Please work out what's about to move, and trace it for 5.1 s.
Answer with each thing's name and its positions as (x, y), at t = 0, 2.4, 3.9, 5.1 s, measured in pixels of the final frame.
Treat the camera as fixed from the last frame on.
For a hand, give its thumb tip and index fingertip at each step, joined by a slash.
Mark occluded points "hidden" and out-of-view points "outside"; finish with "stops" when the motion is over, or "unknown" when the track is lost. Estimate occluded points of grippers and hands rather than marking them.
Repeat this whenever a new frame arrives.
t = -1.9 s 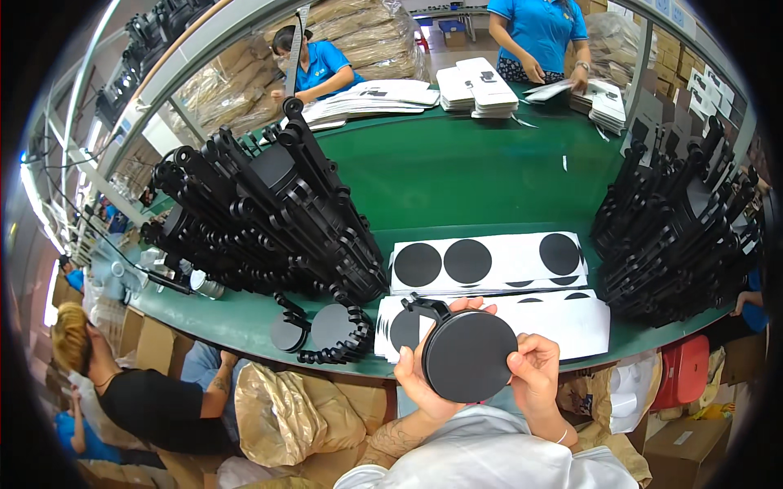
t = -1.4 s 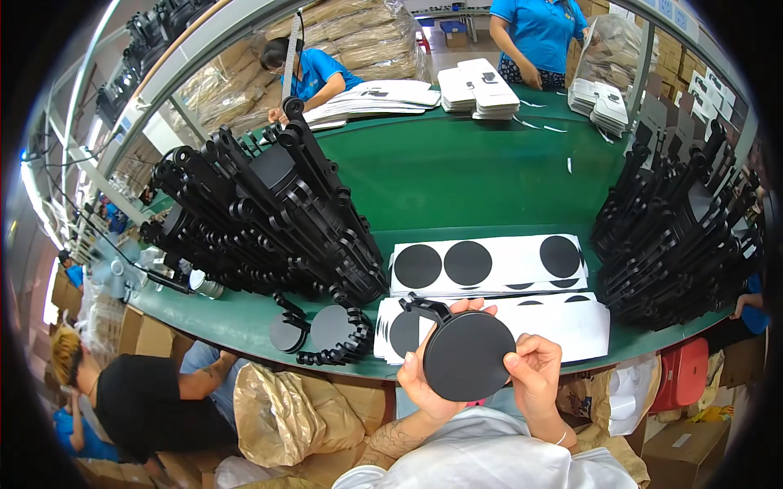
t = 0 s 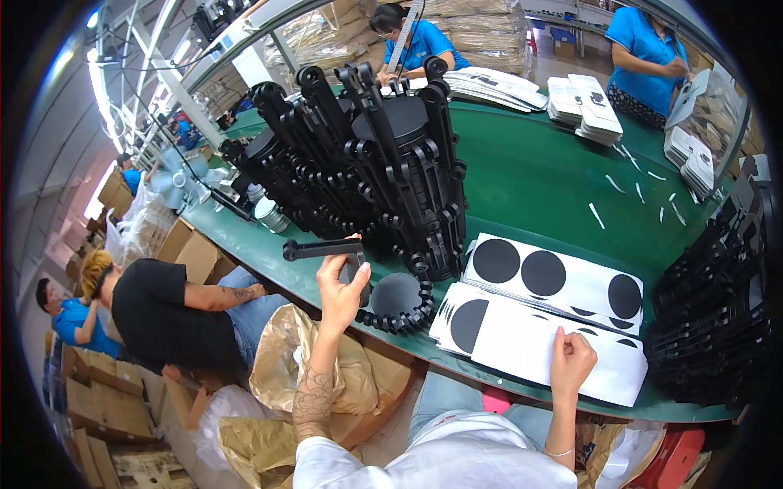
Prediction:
black stand with round base: (350, 265) (393, 299) (398, 295) (398, 295)
round black adhesive pad: (363, 276) (393, 297) (398, 294) (398, 294)
empty white backing sheet: (538, 345) (538, 345) (538, 345) (575, 368)
black stand with round base: (344, 285) (344, 285) (344, 285) (320, 263)
left hand: (363, 264)/(357, 239) (359, 282)/(385, 279) (380, 282)/(396, 268) (330, 274)/(304, 249)

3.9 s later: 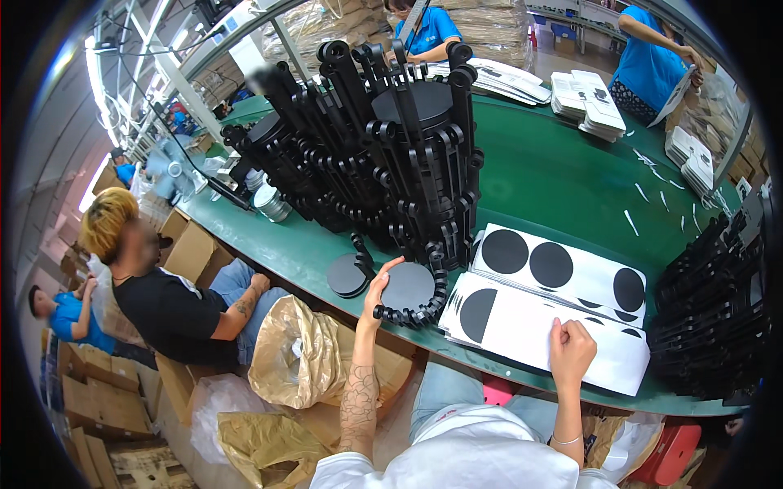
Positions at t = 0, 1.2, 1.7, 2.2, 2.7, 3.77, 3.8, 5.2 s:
empty white backing sheet: (541, 335) (582, 360) (611, 452) (633, 441) (633, 441) (633, 441) (633, 441) hidden
black stand with round base: (347, 274) (319, 251) (336, 295) (527, 327) (515, 320) (554, 355) (554, 355) (333, 308)
round black adhesive pad: hidden (653, 351) (653, 351) (653, 351) (637, 347) (660, 346) (661, 344) (350, 312)
left hand: (387, 272)/(403, 258) (333, 264)/(305, 239) (299, 309)/(311, 252) (511, 321)/(527, 288) (493, 304)/(517, 282) (513, 325)/(565, 305) (514, 325)/(565, 305) (337, 327)/(327, 265)
right hand: (560, 321)/(563, 338) (583, 366)/(613, 351) (620, 460)/(634, 461) (586, 348)/(583, 328) (589, 346)/(590, 333) (573, 376)/(581, 383) (574, 376)/(581, 383) (599, 330)/(596, 349)

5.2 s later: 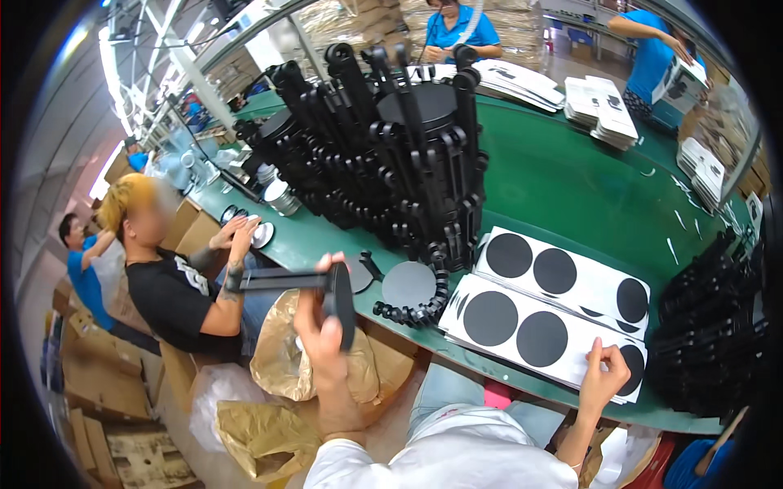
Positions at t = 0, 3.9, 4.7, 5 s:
black stand with round base: (332, 303) (411, 284) stops
round black adhesive pad: (344, 307) (412, 281) stops
left hand: (333, 321)/(328, 261) (392, 268)/(382, 255) (388, 270)/(388, 266) (370, 267)/(393, 261)
right hand: (598, 339)/(595, 358) (584, 337)/(584, 354) stops

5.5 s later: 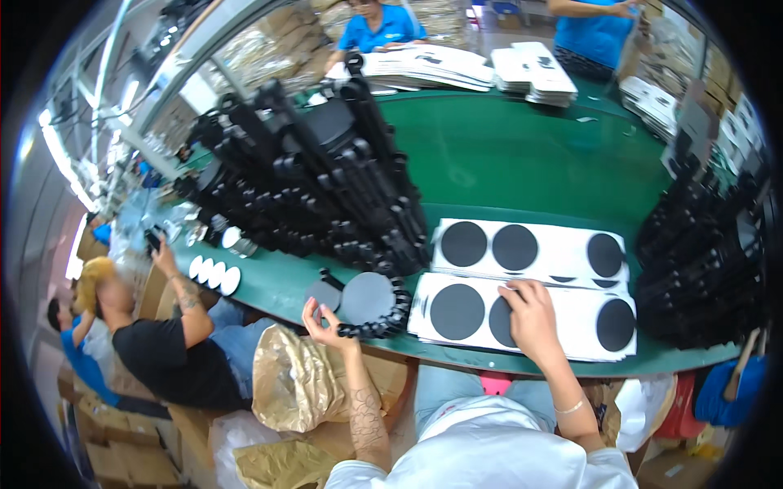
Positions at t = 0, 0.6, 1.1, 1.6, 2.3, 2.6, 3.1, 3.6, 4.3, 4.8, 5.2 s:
black stand with round base: (323, 297) (314, 287) (337, 354) (463, 323) (476, 330) (507, 341) (512, 342) (511, 345) (507, 350) (492, 343) (537, 358)
round black adhesive pad: (509, 322) (509, 322) (509, 322) (508, 323) (543, 324) (518, 348) (518, 346) (516, 347) (515, 352) (495, 343) (544, 360)
left hand: (324, 303)/(314, 298) (330, 295)/(303, 279) (291, 397)/(296, 315) (435, 328)/(448, 290) (436, 325)/(467, 284) (456, 332)/(495, 289) (461, 334)/(501, 291) (461, 339)/(505, 294) (485, 378)/(508, 309) (453, 356)/(481, 296) (512, 378)/(543, 326)
right hand: (522, 310)/(510, 292) (522, 307)/(511, 294) (519, 308)/(509, 293) (518, 309)/(509, 296) (564, 331)/(576, 334) (543, 350)/(557, 354) (544, 348)/(556, 351) (540, 349)/(554, 354) (528, 340)/(539, 343) (523, 331)/(548, 340) (579, 364)/(592, 278)

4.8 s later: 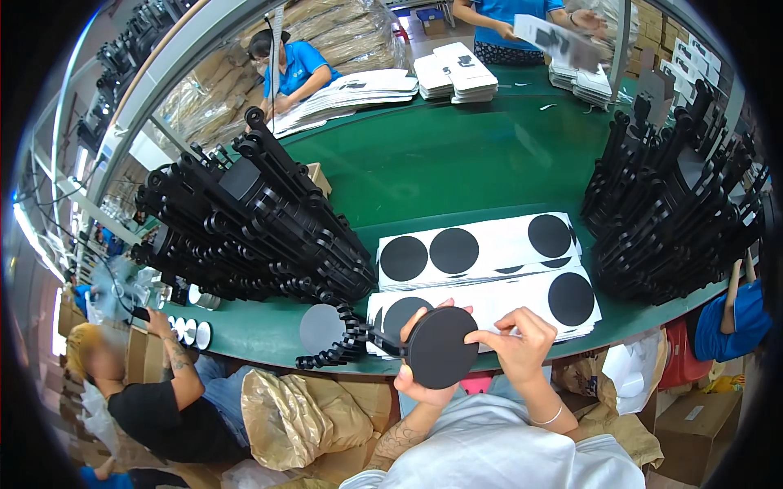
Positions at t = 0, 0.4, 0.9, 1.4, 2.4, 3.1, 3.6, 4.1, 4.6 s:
black stand with round base: (440, 347) (490, 353) (277, 388) (298, 332) (319, 330) stops
round black adhesive pad: (443, 347) (496, 354) (285, 383) (305, 332) (319, 328) stops
round black adhesive pad: (570, 298) (570, 298) (570, 298) (570, 298) (570, 298) (570, 298) (575, 301) (623, 318) (649, 356)
left hand: (403, 367)/(421, 305) (470, 377)/(493, 321) (297, 407)/(256, 346) (290, 304)/(283, 323) (281, 350)/(296, 346) (283, 380)/(282, 363) (539, 328)/(533, 301) (540, 332)/(528, 294) (539, 329)/(530, 293)
right hand: (472, 330)/(501, 333) (526, 353)/(527, 263) (557, 315)/(554, 253) (513, 291)/(519, 266) (493, 305)/(507, 279) (564, 297)/(555, 286) (552, 292)/(547, 281) (596, 315)/(607, 311) (636, 356)/(649, 347)

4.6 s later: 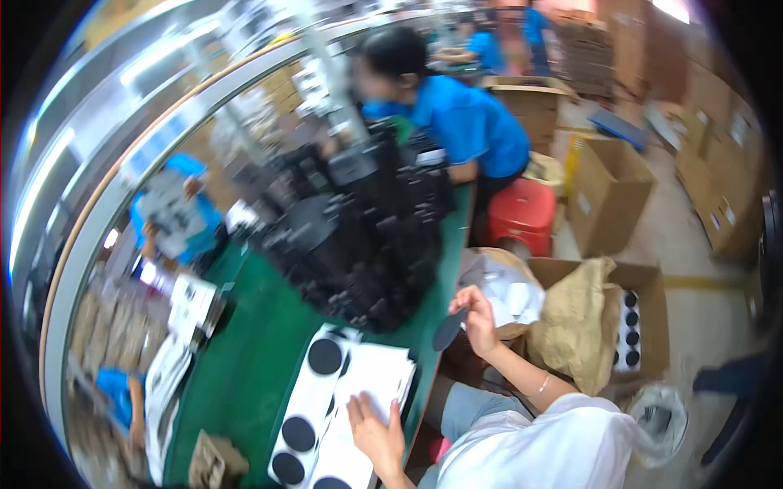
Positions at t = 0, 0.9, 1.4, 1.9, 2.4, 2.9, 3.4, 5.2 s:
round black adhesive pad: (450, 329) (379, 386) (379, 383) (376, 387) (380, 388) (374, 397) (342, 447) (327, 452)
black stand with round base: hidden hidden hidden hidden hidden hidden (330, 486) (374, 431)
left hand: (393, 403)/(361, 397) (232, 421)/(229, 428) outside unknown
right hand: (467, 319)/(466, 303) (395, 349)/(378, 352) (388, 347)/(372, 349) (383, 348)/(367, 352) (383, 351)/(371, 351) (379, 356)/(374, 358) (363, 416)/(367, 405) (376, 427)/(386, 416)

